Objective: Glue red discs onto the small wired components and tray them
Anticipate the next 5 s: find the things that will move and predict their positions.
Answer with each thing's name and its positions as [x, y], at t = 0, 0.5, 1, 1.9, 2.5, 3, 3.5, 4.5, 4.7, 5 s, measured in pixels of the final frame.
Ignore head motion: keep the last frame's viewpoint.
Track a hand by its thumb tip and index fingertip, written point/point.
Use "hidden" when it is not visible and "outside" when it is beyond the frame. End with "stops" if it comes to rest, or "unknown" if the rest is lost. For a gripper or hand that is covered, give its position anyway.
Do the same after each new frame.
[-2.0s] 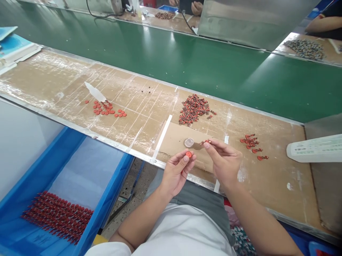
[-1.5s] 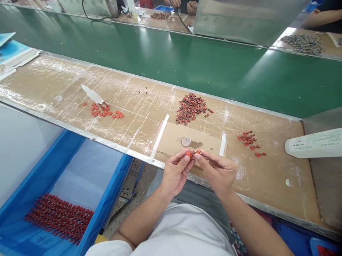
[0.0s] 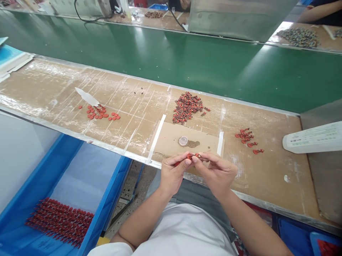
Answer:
red disc: [190, 156] [194, 155] [195, 156] [202, 157] [203, 157] [204, 158] [203, 155] [206, 161] [207, 160] [219, 160]
small red wired component: [197, 156] [201, 155] [202, 155] [210, 155] [211, 157] [211, 157] [210, 154] [213, 158] [213, 157] [226, 155]
small bunch of red discs: hidden [179, 162] [181, 162] [185, 165] [184, 165] [184, 166] [186, 164] [188, 164] [188, 164] [190, 171]
left hand: [191, 161]/[188, 154] [194, 160]/[189, 150] [194, 160]/[190, 156] [202, 162]/[198, 158] [200, 164]/[198, 159] [201, 165]/[199, 160] [201, 162]/[198, 156] [202, 163]/[198, 158] [202, 162]/[198, 158] [193, 153]/[199, 155]
right hand: [194, 160]/[198, 154] [197, 159]/[201, 153] [198, 159]/[201, 154] [203, 159]/[209, 154] [202, 158]/[208, 155] [202, 159]/[207, 156] [203, 157]/[207, 152] [204, 160]/[207, 153] [204, 160]/[206, 152] [220, 158]/[220, 153]

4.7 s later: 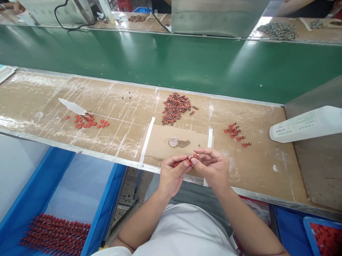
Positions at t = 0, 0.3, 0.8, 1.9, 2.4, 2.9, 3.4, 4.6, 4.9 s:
red disc: [190, 160] [202, 158] [252, 152] [248, 151] stops
small red wired component: [195, 156] [207, 153] [258, 153] [252, 150] stops
red disc: hidden hidden hidden [186, 167] [194, 165] [188, 162] [187, 163] [177, 164] [176, 164]
small bunch of red discs: [176, 164] [179, 171] [182, 169] [183, 169] [182, 170] [181, 171] [181, 173] hidden hidden
left hand: [189, 162]/[186, 157] [181, 154]/[188, 155] [181, 155]/[188, 155] [184, 154]/[196, 150] [190, 163]/[193, 158] [186, 160]/[189, 157] [184, 158]/[189, 161] [175, 164]/[177, 161] [175, 164]/[176, 160]
right hand: [191, 159]/[193, 151] [206, 156]/[206, 151] [252, 153]/[259, 148] [191, 178]/[187, 174] [196, 167]/[200, 160] [194, 168]/[194, 157] [190, 170]/[187, 155] [190, 114]/[192, 113] [189, 116]/[189, 111]

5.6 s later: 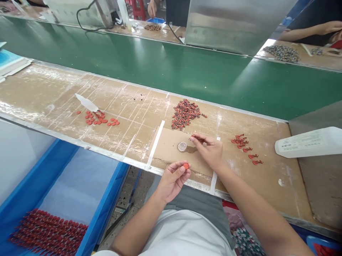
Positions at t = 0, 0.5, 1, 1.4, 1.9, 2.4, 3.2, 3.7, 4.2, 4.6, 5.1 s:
red disc: [186, 166] [186, 166] [186, 167] [184, 166] [184, 159] [190, 162] [189, 162] [189, 162] [194, 164] [196, 165] [197, 164]
small red wired component: [196, 136] [188, 141] [186, 143] [188, 142] [196, 149] [197, 161] [195, 161] [196, 162] [201, 164] [204, 164] [204, 164]
left hand: [184, 168]/[185, 162] [185, 168]/[185, 163] [184, 169]/[185, 162] [184, 168]/[184, 162] [183, 160]/[185, 155] [188, 163]/[190, 159] [188, 163]/[189, 159] [190, 165]/[189, 159] [196, 167]/[194, 160] stops
right hand: [193, 139]/[192, 135] [188, 144]/[186, 141] [187, 145]/[184, 141] [187, 144]/[186, 140] [196, 154]/[198, 148] [198, 166]/[201, 160] [196, 166]/[199, 161] [196, 168]/[197, 162] [201, 168]/[204, 164] [201, 168]/[207, 164] [203, 168]/[207, 163]

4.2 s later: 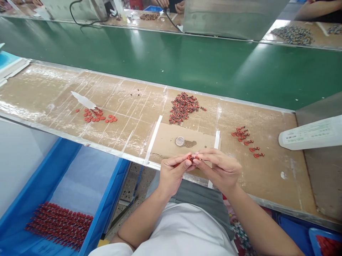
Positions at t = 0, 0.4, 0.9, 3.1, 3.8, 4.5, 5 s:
red disc: [190, 158] [192, 159] [193, 158] [250, 162] [263, 161] stops
small red wired component: [196, 158] [199, 158] [200, 158] [258, 165] [268, 160] stops
red disc: hidden hidden hidden hidden hidden [190, 170] [198, 173]
left hand: [191, 162]/[190, 154] [193, 163]/[191, 155] [194, 162]/[192, 154] [189, 156]/[190, 155] [183, 153]/[189, 153] [190, 151]/[205, 152] [195, 160]/[206, 162]
right hand: [197, 162]/[198, 158] [197, 163]/[201, 158] [199, 162]/[202, 156] [253, 166]/[266, 162] [276, 167]/[290, 163] [197, 176]/[193, 168] [211, 185]/[206, 179]

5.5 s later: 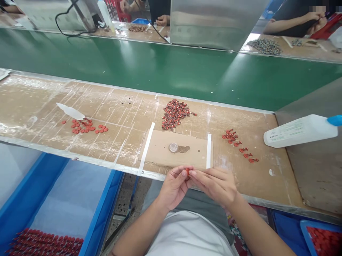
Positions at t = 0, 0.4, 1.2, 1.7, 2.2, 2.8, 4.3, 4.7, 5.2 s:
red disc: [188, 171] [178, 170] [174, 168] [173, 167] [174, 167] [174, 167] [173, 166] [173, 161] [175, 162]
small red wired component: [194, 114] [194, 114] [193, 121] [190, 128] [188, 136] [187, 138] [179, 141] [185, 145] [183, 159]
left hand: [187, 170]/[191, 168] [176, 170]/[179, 165] [173, 169]/[175, 165] [172, 168]/[174, 164] [173, 168]/[175, 164] [172, 167]/[174, 163] [171, 167]/[172, 163] [171, 161]/[173, 157] [173, 163]/[175, 159]
right hand: [197, 183]/[193, 176] [196, 117]/[198, 113] [191, 122]/[192, 121] [189, 128]/[188, 130] [187, 138]/[187, 141] [185, 140]/[183, 139] [178, 143]/[176, 140] [183, 148]/[186, 142] [184, 165]/[187, 158]

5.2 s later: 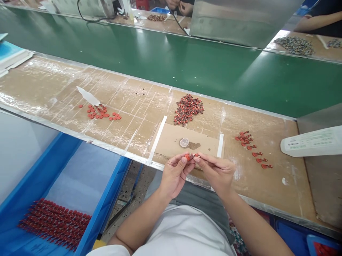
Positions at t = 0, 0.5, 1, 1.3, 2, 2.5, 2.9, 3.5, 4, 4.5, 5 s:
red disc: [188, 156] [188, 157] [188, 157] [189, 158] [196, 160] [196, 157] [197, 158] [202, 159] [203, 158] [201, 159] [204, 162]
small red wired component: [196, 155] [194, 156] [194, 156] [195, 158] [203, 160] [203, 158] [205, 159] [209, 161] [209, 159] [209, 159] [214, 160]
left hand: [186, 157]/[187, 154] [186, 157]/[187, 154] [186, 158]/[186, 156] [188, 159]/[188, 156] [195, 163]/[194, 157] [195, 160]/[194, 157] [197, 163]/[195, 159] [203, 165]/[200, 162] [204, 164]/[201, 160] [202, 163]/[199, 159] [206, 166]/[203, 161]
right hand: [197, 161]/[200, 154] [195, 161]/[197, 156] [194, 162]/[196, 156] [194, 162]/[196, 158] [200, 164]/[205, 160] [201, 162]/[205, 157] [201, 163]/[206, 158] [203, 163]/[209, 160] [205, 163]/[212, 157] [204, 162]/[212, 158] [207, 161]/[215, 154]

